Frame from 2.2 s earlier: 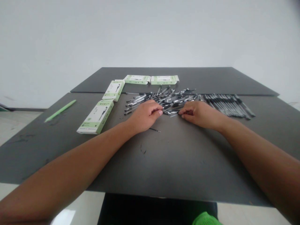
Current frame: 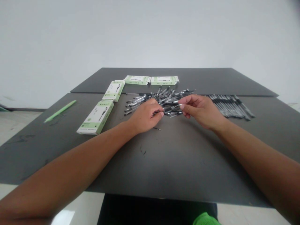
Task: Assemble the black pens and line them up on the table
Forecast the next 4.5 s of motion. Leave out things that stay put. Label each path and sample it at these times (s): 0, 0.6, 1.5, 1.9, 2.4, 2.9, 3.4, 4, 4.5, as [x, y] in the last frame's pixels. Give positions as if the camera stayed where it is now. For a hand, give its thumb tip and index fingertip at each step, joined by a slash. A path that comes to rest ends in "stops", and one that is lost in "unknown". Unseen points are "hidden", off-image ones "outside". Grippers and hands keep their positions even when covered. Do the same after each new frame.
right hand: [178, 107]/[180, 105] [176, 110]/[178, 107] [176, 111]/[178, 108] [175, 111]/[177, 109] [175, 112]/[177, 110] [175, 111]/[176, 111] [175, 109]/[178, 114] [176, 108]/[185, 117] [175, 108]/[182, 117]

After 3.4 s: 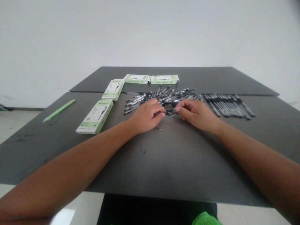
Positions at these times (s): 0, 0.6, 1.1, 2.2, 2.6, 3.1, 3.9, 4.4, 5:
right hand: [175, 109]/[178, 113] [176, 107]/[185, 116] [175, 107]/[182, 117] [177, 113]/[178, 113] [176, 113]/[177, 114] [176, 112]/[177, 115] [176, 111]/[177, 114] [174, 113]/[175, 115] [174, 112]/[175, 116]

